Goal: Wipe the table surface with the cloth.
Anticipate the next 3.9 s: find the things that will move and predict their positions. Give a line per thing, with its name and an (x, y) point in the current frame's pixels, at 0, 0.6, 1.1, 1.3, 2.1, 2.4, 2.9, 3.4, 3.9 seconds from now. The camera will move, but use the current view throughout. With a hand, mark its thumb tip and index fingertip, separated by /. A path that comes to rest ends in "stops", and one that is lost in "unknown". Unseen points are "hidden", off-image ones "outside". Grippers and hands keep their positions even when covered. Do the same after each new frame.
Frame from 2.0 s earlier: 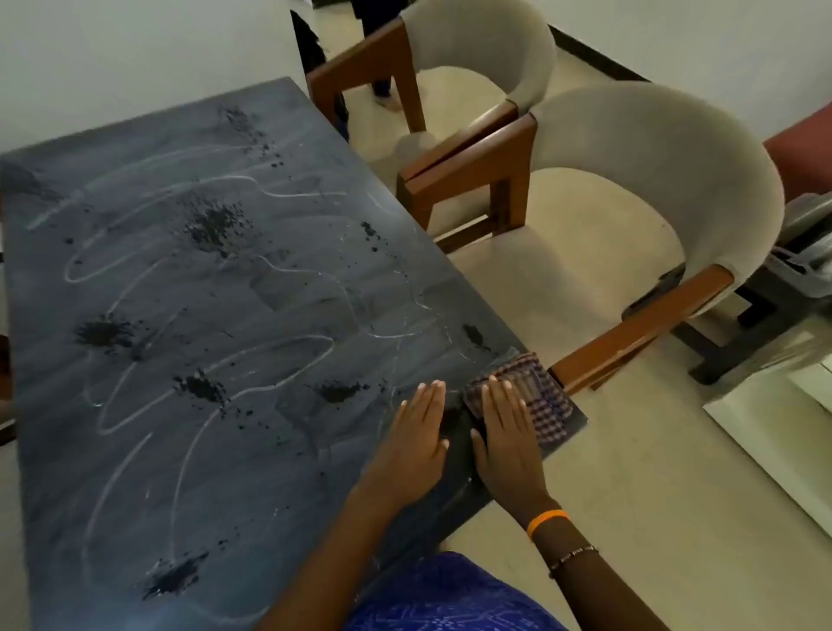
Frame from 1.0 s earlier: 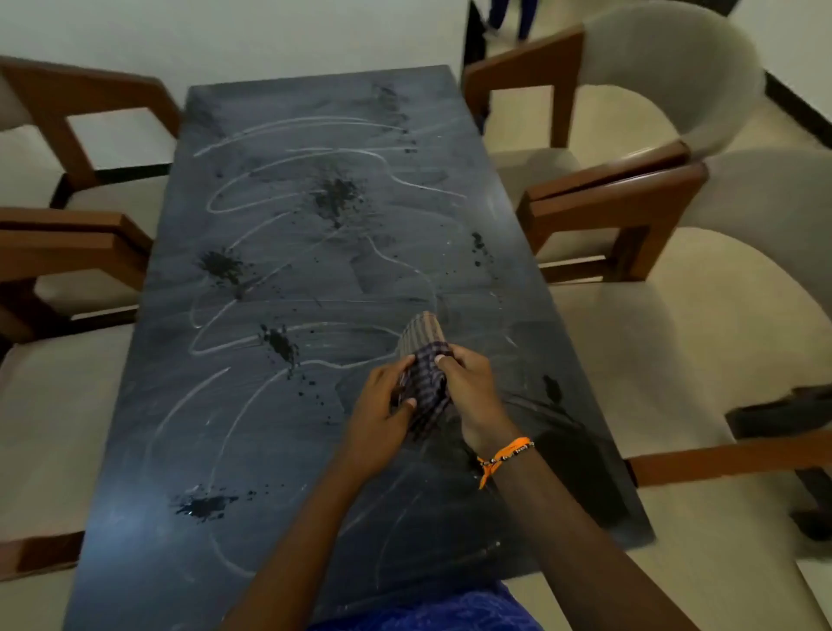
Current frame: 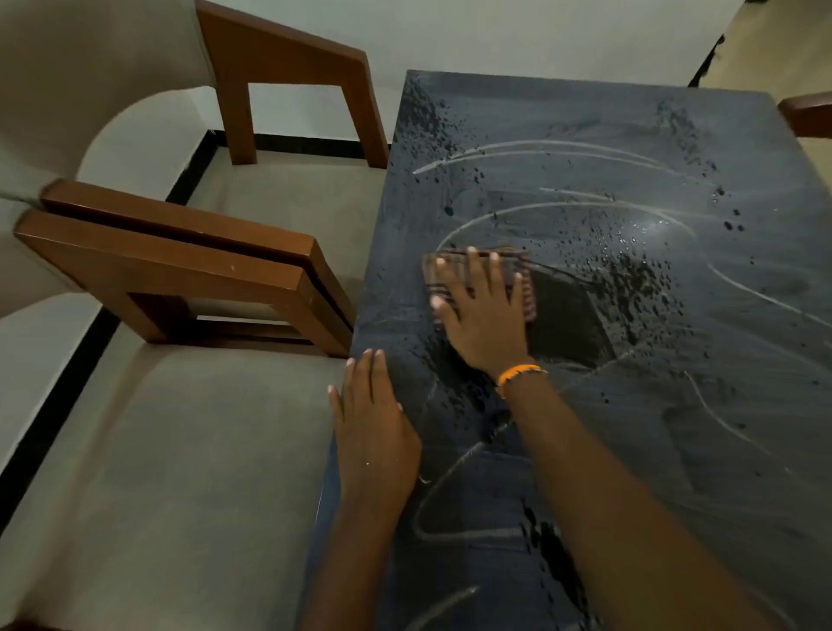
folded checkered cloth: (478, 285) (624, 278) (414, 264) (464, 277) (587, 299) outside (661, 271) outside (683, 349)
left hand: (388, 395)/(369, 342) (443, 388)/(398, 338) (423, 394)/(393, 342) (479, 405)/(452, 345) (585, 408)/(566, 328) (708, 433)/(656, 355) (704, 443)/(654, 359) (707, 442)/(654, 358) (672, 465)/(635, 387)
right hand: (438, 300)/(444, 258) (590, 291)/(602, 248) (378, 295)/(375, 252) (440, 310)/(432, 265) (554, 335)/(552, 289) (808, 345)/(828, 299) (626, 294)/(627, 252) outside (654, 383)/(650, 335)

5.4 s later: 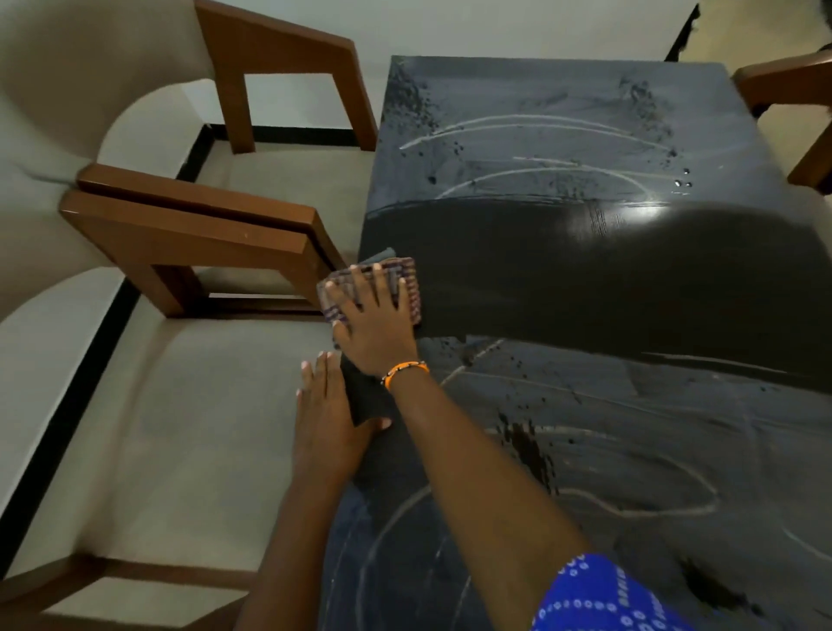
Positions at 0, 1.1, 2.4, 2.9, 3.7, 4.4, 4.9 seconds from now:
folded checkered cloth: (372, 291) (389, 357) outside (620, 365) (686, 336) outside (749, 464)
left hand: (385, 410)/(325, 346) (326, 455)/(334, 407) (578, 501)/(555, 420) (617, 507)/(585, 431) (740, 539)/(697, 448) (760, 560)/(706, 456) (718, 577)/(673, 482)
right hand: (340, 324)/(335, 285) (363, 396)/(357, 349) (803, 448)/(829, 404) (599, 395)/(588, 348) (657, 368)/(650, 321) outside (706, 507)/(704, 444)

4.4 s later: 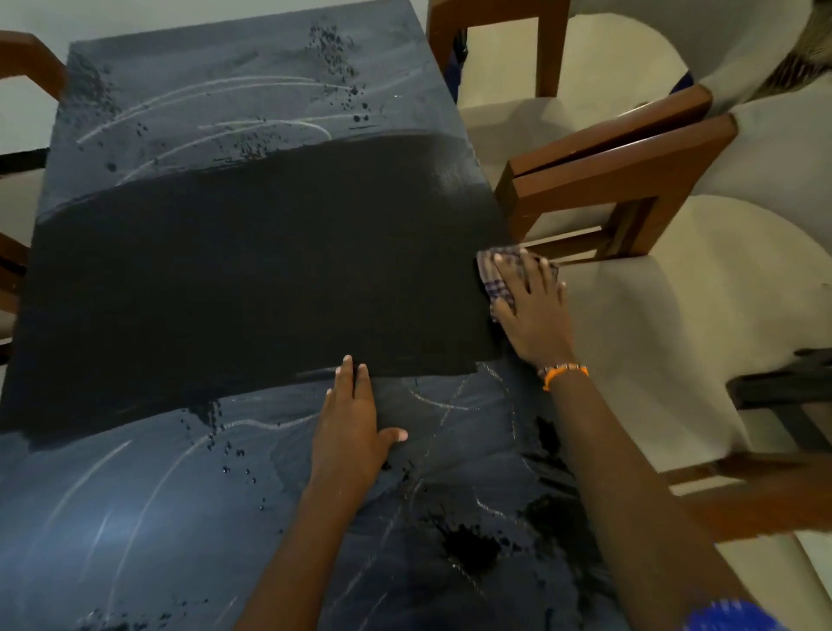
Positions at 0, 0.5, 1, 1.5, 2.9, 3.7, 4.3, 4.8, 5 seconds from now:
folded checkered cloth: (517, 280) (386, 351) (495, 333) (279, 390) (31, 368) (218, 448) outside (400, 461) (471, 450)
left hand: (404, 425)/(357, 356) (360, 451)/(315, 386) (341, 457)/(289, 402) (172, 493)/(144, 441) outside outside outside (142, 580)/(103, 525) (197, 577)/(159, 516)
right hand: (499, 299)/(503, 256) (354, 398)/(348, 346) (465, 364)/(473, 309) (238, 422)/(247, 362) (11, 411)/outside (191, 490)/(208, 419) outside (365, 495)/(388, 424) (430, 467)/(458, 413)

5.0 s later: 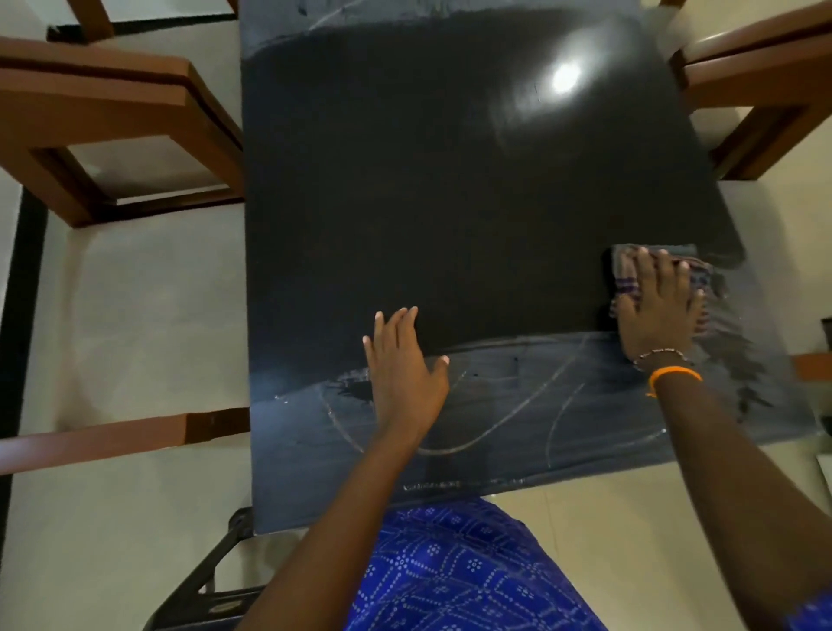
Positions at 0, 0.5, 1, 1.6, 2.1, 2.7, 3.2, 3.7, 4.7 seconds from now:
folded checkered cloth: (660, 284) (530, 269) (712, 231) (741, 317) (708, 317) (600, 341) (329, 355) (306, 421) (281, 487)
left hand: (441, 350)/(409, 302) (472, 347)/(454, 296) (604, 370)/(590, 303) (604, 376)/(585, 305) (605, 402)/(575, 324) (518, 399)/(497, 342) (280, 468)/(255, 420) (237, 484)/(243, 444) (196, 547)/(250, 507)
right hand: (618, 297)/(643, 257) (505, 302)/(493, 263) (679, 241)/(691, 199) (695, 327)/(710, 282) (675, 351)/(672, 303) (549, 366)/(561, 315) (292, 404)/(288, 348) (287, 482)/(264, 425) (257, 562)/(232, 506)

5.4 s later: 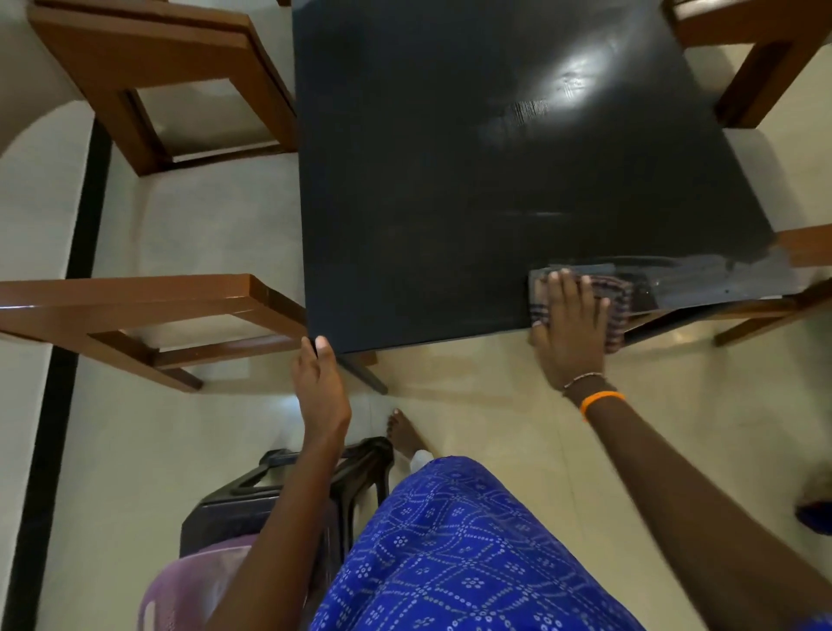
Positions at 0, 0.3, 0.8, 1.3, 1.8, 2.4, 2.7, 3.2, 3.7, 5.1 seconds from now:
folded checkered cloth: (580, 307) (365, 309) (657, 257) (453, 229) (712, 205) (631, 181) (711, 149) (776, 256) (629, 273) (379, 324)
left hand: (318, 339)/(309, 334) (303, 333)/(315, 329) (429, 299)/(400, 256) (411, 261)/(403, 220) (499, 249)/(493, 211) (576, 250)/(561, 206) (645, 276)/(620, 223) (639, 304)/(619, 246) (581, 341)/(566, 269) (348, 401)/(309, 363)
right hand: (537, 322)/(554, 278) (337, 350)/(327, 303) (624, 263)/(636, 225) (419, 260)/(411, 221) (675, 211)/(686, 173) (603, 212)/(595, 173) (680, 156)/(683, 121) (748, 271)/(748, 236) (602, 310)/(588, 272) (365, 357)/(347, 331)

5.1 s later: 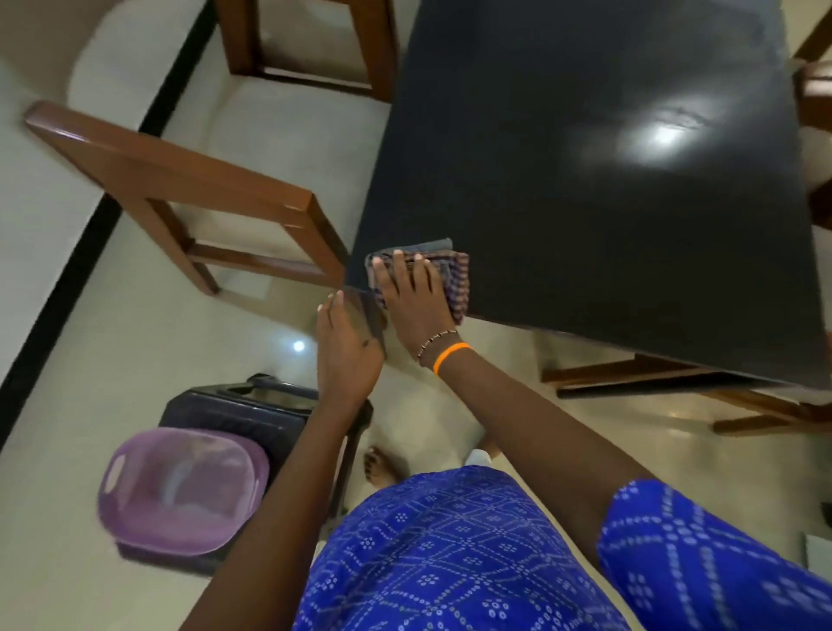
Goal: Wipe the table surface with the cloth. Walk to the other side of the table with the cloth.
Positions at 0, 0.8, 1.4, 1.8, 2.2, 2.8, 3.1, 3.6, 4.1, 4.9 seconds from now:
folded checkered cloth: (419, 280) (515, 294) (766, 349) (809, 360) (637, 321) (393, 271) (357, 267) (228, 250) (47, 211) outside
left hand: (368, 336)/(346, 289) (444, 346)/(433, 309) (671, 386)/(678, 376) (650, 387)/(659, 376) (543, 363)/(525, 345) (342, 343)/(343, 326) (309, 295)/(317, 296) (208, 222)/(232, 241) outside/(12, 201) outside
right hand: (396, 304)/(386, 276) (509, 328)/(481, 284) (747, 382)/(728, 334) (801, 396)/(785, 344) (619, 341)/(599, 299) (374, 291)/(348, 250) (334, 293)/(313, 258) (223, 254)/(195, 232) (70, 187)/(103, 216) outside

